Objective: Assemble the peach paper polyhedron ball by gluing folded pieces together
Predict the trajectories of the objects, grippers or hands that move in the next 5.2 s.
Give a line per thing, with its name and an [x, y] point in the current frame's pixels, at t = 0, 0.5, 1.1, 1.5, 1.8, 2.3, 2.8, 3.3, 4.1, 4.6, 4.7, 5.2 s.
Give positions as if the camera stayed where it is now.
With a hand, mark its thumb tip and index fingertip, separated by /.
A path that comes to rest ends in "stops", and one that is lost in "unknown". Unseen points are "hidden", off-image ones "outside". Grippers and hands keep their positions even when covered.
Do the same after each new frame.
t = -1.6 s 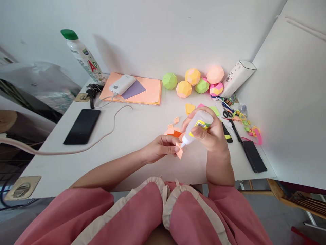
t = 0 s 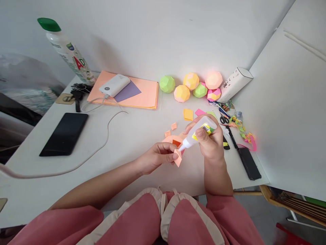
white glue bottle with yellow label: [199, 131] [199, 133] [199, 137] [200, 134] [200, 132] [196, 131] [197, 132] [194, 131] [198, 134] [193, 138] [193, 135] [196, 145]
unfinished peach paper ball: [174, 142] [174, 142] [174, 142] [174, 142] [174, 142] [174, 142] [174, 142] [174, 142] [174, 142] [174, 149] stops
folded peach paper piece: [178, 158] [178, 160] [177, 160] [177, 159] [177, 158] [177, 158] [178, 159] [177, 160] [159, 132] [163, 153] [166, 157] [169, 162]
left hand: [180, 155]/[179, 159] [179, 157]/[179, 161] [180, 158]/[179, 161] [178, 157]/[179, 159] [178, 156]/[179, 157] [177, 156]/[178, 157] [179, 156]/[179, 159] [178, 158]/[178, 162] [160, 129]/[160, 137] [163, 150]/[164, 156] [165, 157]/[167, 161] [164, 162]/[169, 163]
right hand: [196, 130]/[196, 123] [197, 130]/[197, 124] [194, 143]/[191, 133] [201, 134]/[192, 131] [201, 129]/[193, 131] [197, 124]/[193, 131] [194, 127]/[192, 134] [193, 123]/[189, 131] [207, 119]/[194, 131] [198, 125]/[189, 134] [199, 124]/[190, 131] [200, 145]/[192, 141]

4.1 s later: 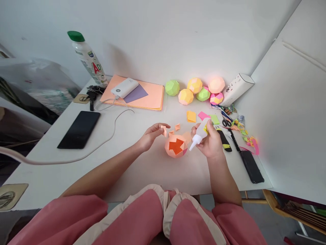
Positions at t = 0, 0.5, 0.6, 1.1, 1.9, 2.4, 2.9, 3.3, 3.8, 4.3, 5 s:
white glue bottle with yellow label: [201, 133] [197, 137] [196, 135] [199, 143] [193, 149] [192, 149] [192, 150] [191, 149] [194, 148] [200, 143] [198, 143]
folded peach paper piece: [165, 131] [167, 150] [170, 155] [172, 159] [173, 160] [173, 159] hidden hidden hidden [170, 156] [166, 146]
left hand: [166, 128]/[165, 135] [168, 147]/[168, 153] [170, 155]/[170, 159] [168, 159]/[173, 161] [169, 159]/[175, 160] [170, 159]/[175, 160] [170, 159]/[174, 161] [169, 159]/[173, 161] [169, 159]/[173, 161] [168, 156]/[172, 157] [164, 146]/[166, 148]
right hand: [210, 118]/[197, 130] [201, 124]/[193, 134] [202, 124]/[194, 131] [203, 142]/[195, 140] [186, 154]/[187, 145] [186, 154]/[185, 146] [184, 156]/[186, 146] [184, 155]/[186, 146] [191, 151]/[189, 143] [204, 142]/[196, 141] [202, 131]/[194, 142]

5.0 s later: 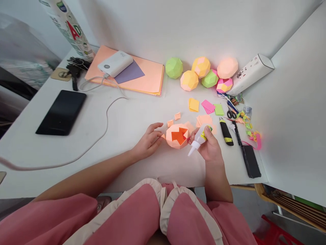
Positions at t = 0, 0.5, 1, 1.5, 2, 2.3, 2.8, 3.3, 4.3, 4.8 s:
white glue bottle with yellow label: [201, 138] [197, 138] [195, 138] [190, 141] [197, 137] [197, 139] [194, 140] [192, 142] [188, 144] [189, 138]
unfinished peach paper ball: [177, 135] [176, 133] [175, 127] [173, 129] [175, 132] [176, 136] stops
folded peach paper piece: [164, 137] [158, 136] [158, 134] [163, 144] [168, 147] [169, 149] stops
left hand: [161, 138]/[164, 139] [158, 135]/[159, 142] [157, 133]/[160, 139] [161, 143]/[164, 148] [164, 146]/[169, 150] stops
right hand: [207, 125]/[196, 136] [202, 126]/[193, 138] [198, 126]/[190, 136] [193, 126]/[186, 137] [208, 127]/[193, 135] [198, 141]/[194, 133] [186, 143]/[190, 134] [183, 147]/[187, 135] [177, 150]/[181, 139] [184, 141]/[185, 133]

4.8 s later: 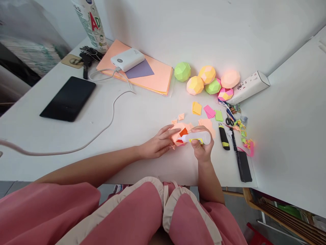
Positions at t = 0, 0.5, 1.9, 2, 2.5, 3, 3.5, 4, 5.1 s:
white glue bottle with yellow label: [197, 137] [205, 136] [211, 134] [211, 133] [216, 126] [205, 129] [200, 130] [202, 132] [202, 132]
folded peach paper piece: [173, 147] [173, 145] [172, 146] [172, 146] [171, 143] [175, 147] [175, 148] [175, 147] [190, 135]
left hand: [170, 145]/[173, 148] [169, 144]/[172, 146] [168, 145]/[173, 147] [168, 146]/[173, 147] [168, 144]/[170, 146] [172, 149]/[175, 150] [173, 149]/[174, 151] [173, 148]/[173, 150] [178, 150]/[185, 125]
right hand: [192, 140]/[192, 133] [207, 136]/[202, 131] [217, 131]/[208, 129] [219, 130]/[209, 128] [217, 128]/[220, 128] [202, 130]/[205, 130] [200, 131]/[201, 133] [177, 153]/[179, 153] [193, 135]/[191, 135]

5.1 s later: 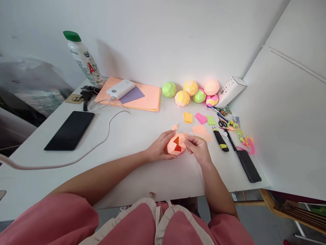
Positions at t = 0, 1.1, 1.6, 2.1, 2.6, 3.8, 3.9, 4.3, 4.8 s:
unfinished peach paper ball: [176, 144] [174, 141] [174, 141] [173, 142] [173, 142] [174, 142] [174, 142] [176, 143] [174, 151]
folded peach paper piece: [182, 142] [178, 144] [178, 146] [177, 146] [173, 147] [174, 146] [174, 148] [171, 146] [166, 154]
left hand: [175, 158]/[176, 133] [177, 155]/[174, 132] [177, 155]/[174, 132] [177, 155]/[174, 133] [177, 155]/[176, 135] [175, 155]/[174, 132] [174, 155]/[174, 133] [170, 152]/[174, 132] [163, 160]/[170, 140]
right hand: [184, 140]/[184, 142] [179, 142]/[180, 146] [178, 143]/[180, 148] [177, 144]/[179, 149] [174, 146]/[177, 152] [175, 152]/[179, 153] [185, 144]/[183, 147] [200, 131]/[199, 129] [183, 140]/[182, 141]

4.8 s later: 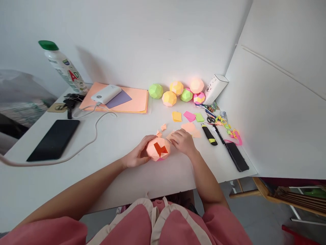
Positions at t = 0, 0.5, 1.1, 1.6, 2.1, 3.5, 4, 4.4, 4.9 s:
white glue bottle with yellow label: [186, 135] [186, 135] [186, 135] [186, 135] [186, 135] [191, 143] [182, 147] [180, 149] [180, 151]
folded peach paper piece: [164, 127] [162, 130] [166, 134] [166, 149] [163, 175] [164, 171] [166, 174] stops
left hand: [151, 158]/[157, 139] [151, 157]/[159, 138] [148, 147]/[156, 137] [159, 160]/[167, 156] [162, 174]/[164, 176] [166, 167]/[165, 175] [168, 169]/[166, 180] stops
right hand: [172, 138]/[171, 139] [164, 132]/[160, 132] [167, 134]/[165, 137] [168, 148]/[165, 151] [169, 161]/[168, 164] [195, 150]/[189, 137] [188, 155]/[176, 147] [183, 155]/[173, 149] [182, 159]/[172, 153]

